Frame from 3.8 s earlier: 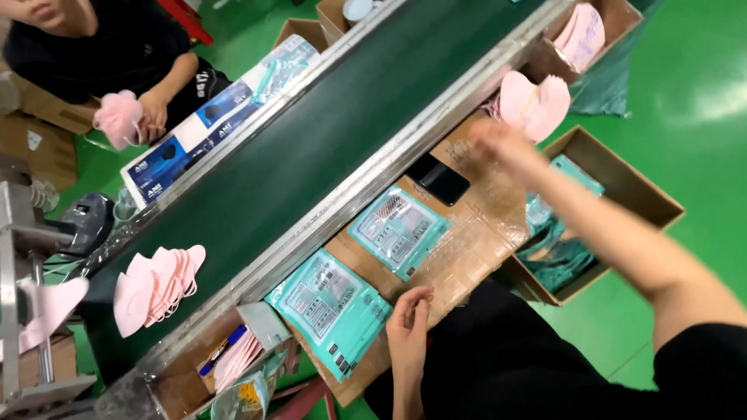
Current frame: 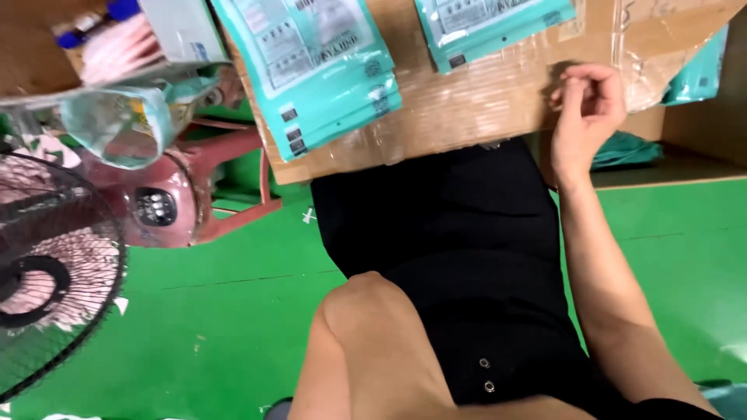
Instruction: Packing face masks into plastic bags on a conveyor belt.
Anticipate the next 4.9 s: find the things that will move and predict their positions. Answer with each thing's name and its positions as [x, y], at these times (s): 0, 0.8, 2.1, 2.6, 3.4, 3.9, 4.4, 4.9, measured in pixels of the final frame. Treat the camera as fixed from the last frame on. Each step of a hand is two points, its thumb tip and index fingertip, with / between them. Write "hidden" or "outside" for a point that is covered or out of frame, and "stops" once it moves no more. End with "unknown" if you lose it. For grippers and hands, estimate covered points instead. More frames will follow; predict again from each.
stack of pink face masks: hidden outside [546, 112] [530, 96] [629, 80] [530, 86] [578, 100] [613, 85]
teal plastic mask bag: [496, 23] [496, 23] [496, 23] [496, 23] outside outside outside outside
left hand: [538, 394]/[533, 376] outside [513, 145]/[492, 36] [502, 116]/[489, 43] [457, 68]/[464, 52] [483, 52]/[494, 20] [497, 14]/[493, 13] [520, 65]/[533, 43]
right hand: [579, 72]/[577, 73] [579, 54]/[583, 35] [516, 134]/[626, 27] [525, 129]/[590, 55] [598, 73]/[630, 42] [531, 52]/[535, 36] [571, 62]/[599, 44] [604, 60]/[628, 31]

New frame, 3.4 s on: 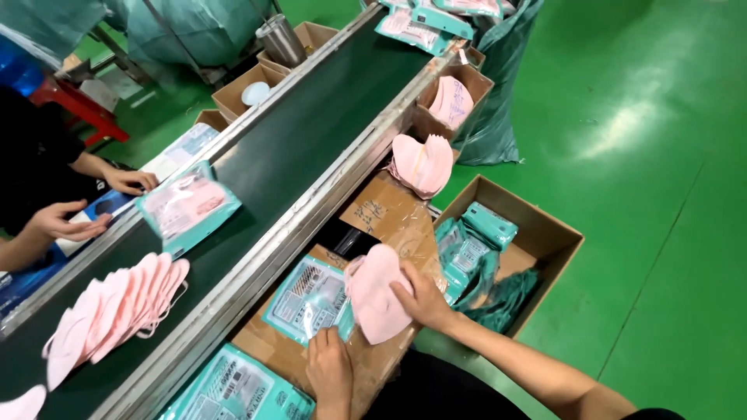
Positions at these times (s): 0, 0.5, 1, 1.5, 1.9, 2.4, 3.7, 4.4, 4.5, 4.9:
stack of pink face masks: [379, 292] [352, 325] [368, 318] [382, 297] [382, 310] [371, 302] [367, 296] [309, 266] [304, 245] [317, 267]
teal plastic mask bag: [308, 301] [314, 283] [295, 265] [306, 282] [312, 278] [309, 272] [325, 279] [262, 279] [293, 263] [312, 332]
left hand: [338, 337]/[335, 327] [331, 326]/[321, 313] [311, 317]/[310, 317] [346, 319]/[339, 309] [352, 317]/[346, 311] [344, 321]/[330, 313] [363, 316]/[338, 306] [303, 312]/[289, 306] [330, 311]/[317, 298] [314, 345]/[289, 331]
right hand: [388, 287]/[386, 267] [352, 306]/[350, 297] [366, 298]/[369, 282] [379, 284]/[378, 266] [372, 285]/[375, 273] [369, 284]/[372, 280] [357, 263]/[360, 249] [348, 297]/[338, 289] [349, 276]/[344, 265] [364, 300]/[353, 282]

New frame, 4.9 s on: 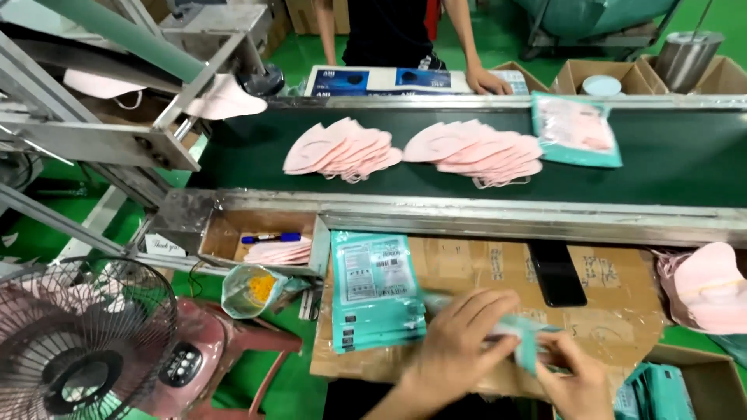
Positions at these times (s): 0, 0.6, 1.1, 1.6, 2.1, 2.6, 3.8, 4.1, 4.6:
stack of pink face masks: [534, 292] [532, 343] [523, 342] hidden hidden hidden hidden hidden hidden
teal plastic mask bag: [502, 327] [539, 334] [534, 335] outside hidden hidden hidden hidden hidden
stack of pink face masks: [473, 149] [473, 149] [473, 149] [544, 161] [517, 300] [492, 303] [468, 319] [487, 314] [502, 285]
teal plastic mask bag: [376, 288] [376, 288] [376, 288] [376, 288] [376, 288] [376, 288] [441, 253] [462, 268] [496, 282]
left hand: [513, 339]/[513, 310] [500, 314]/[495, 304] [518, 269]/[516, 256] [530, 178]/[548, 162] [498, 352]/[474, 277] [471, 331]/[460, 288] [447, 319]/[440, 301] [466, 318]/[460, 306] [526, 380]/[528, 367]
right hand: [532, 355]/[540, 333] [592, 323]/[592, 317] [554, 348]/[571, 319] [646, 301]/[657, 278] [506, 335]/[522, 294] [516, 324]/[515, 313] [485, 312]/[493, 312] [498, 307]/[509, 301] [519, 334]/[516, 322]

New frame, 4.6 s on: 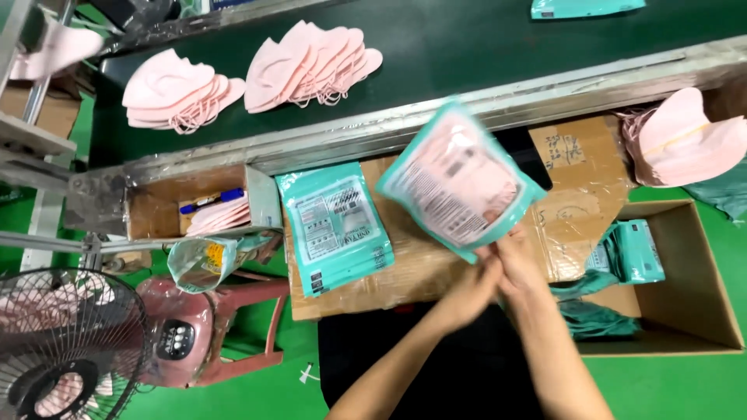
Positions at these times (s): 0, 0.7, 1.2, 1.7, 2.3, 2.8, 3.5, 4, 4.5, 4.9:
stack of pink face masks: [467, 181] [491, 260] [500, 225] [568, 175] [571, 166] stops
teal plastic mask bag: [460, 178] [507, 249] [523, 212] [592, 168] [552, 173] stops
stack of pink face masks: [310, 65] [310, 65] [310, 65] [454, 63] [484, 233] [484, 201] [412, 256] [446, 243] [457, 182] [490, 184]
teal plastic mask bag: [334, 225] [334, 225] [334, 225] [334, 225] [334, 225] [334, 225] [348, 229] [411, 181] [445, 179] [461, 227]
left hand: [506, 273]/[506, 256] [453, 216]/[454, 216] [492, 171]/[484, 158] [473, 78]/[490, 53] [477, 262]/[432, 197] [402, 263]/[397, 237] [357, 250]/[357, 236] [416, 232]/[406, 218] [471, 250]/[466, 233] [473, 230]/[466, 198]
right hand: [493, 222]/[489, 211] [555, 212]/[556, 203] [533, 224]/[535, 207] [578, 187]/[627, 148] [476, 252]/[507, 190] [492, 206]/[489, 192] [406, 241]/[406, 232] [454, 216]/[464, 200] [475, 222]/[467, 218] [500, 237]/[502, 220]

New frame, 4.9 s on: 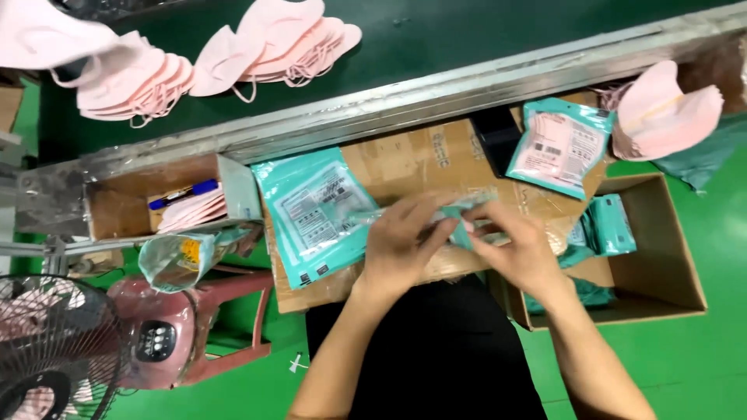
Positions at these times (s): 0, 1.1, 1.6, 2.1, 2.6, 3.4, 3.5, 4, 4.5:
stack of pink face masks: [467, 173] [576, 173] [558, 157] stops
teal plastic mask bag: [438, 218] [582, 171] [559, 155] stops
stack of pink face masks: [278, 44] [278, 44] [523, 196] [459, 236] [468, 233] [420, 190] [393, 227] [372, 238] [390, 226]
teal plastic mask bag: [317, 212] [317, 212] [317, 212] [317, 212] [317, 212] [303, 218] [317, 215] [328, 189] [346, 161]
left hand: [448, 222]/[439, 189] [461, 79]/[438, 13] [498, 196]/[538, 169] [477, 268]/[449, 202] [463, 249]/[431, 195] [338, 261]/[338, 255] [344, 254]/[343, 245] [324, 234]/[320, 224] [354, 213]/[347, 200]
right hand: [476, 227]/[477, 209] [592, 172]/[636, 144] [540, 231]/[541, 204] [480, 258]/[498, 192] [458, 260]/[482, 188] [440, 200]/[439, 193] [410, 217]/[404, 205] [368, 225]/[376, 218] [394, 210]/[403, 185]

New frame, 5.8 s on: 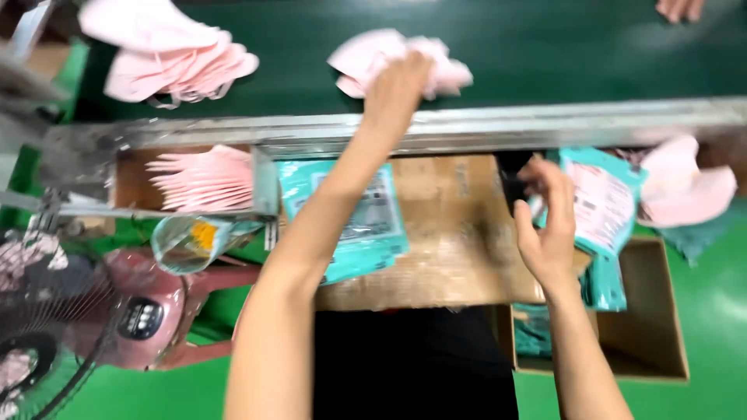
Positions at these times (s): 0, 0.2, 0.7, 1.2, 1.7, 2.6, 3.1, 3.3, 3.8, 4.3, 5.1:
stack of pink face masks: [397, 65] [504, 198] [491, 240] [459, 224] [401, 238] [424, 248] [474, 231] [460, 190] [453, 219] [444, 257] [520, 77]
teal plastic mask bag: [350, 212] [350, 212] [350, 212] [347, 201] [354, 191] [388, 170] [464, 185] [462, 177] [448, 255] [449, 249] [513, 68]
left hand: [422, 90]/[430, 72] [494, 220]/[518, 194] [475, 261]/[457, 199] [358, 244]/[362, 233] [364, 236]/[371, 224] [403, 230]/[404, 223] [460, 231]/[445, 213] [457, 247]/[457, 224] [451, 243]/[445, 218] [411, 223]/[411, 213] [280, 111]/[205, 36]
right hand: [515, 199]/[518, 171] [525, 231]/[534, 191] [475, 261]/[495, 221] [477, 225]/[474, 208] [418, 224]/[411, 219] [434, 225]/[447, 222] [498, 229]/[509, 213] [497, 239]/[487, 231] [479, 250]/[481, 237] [494, 206]/[497, 205] [541, 100]/[538, 96]

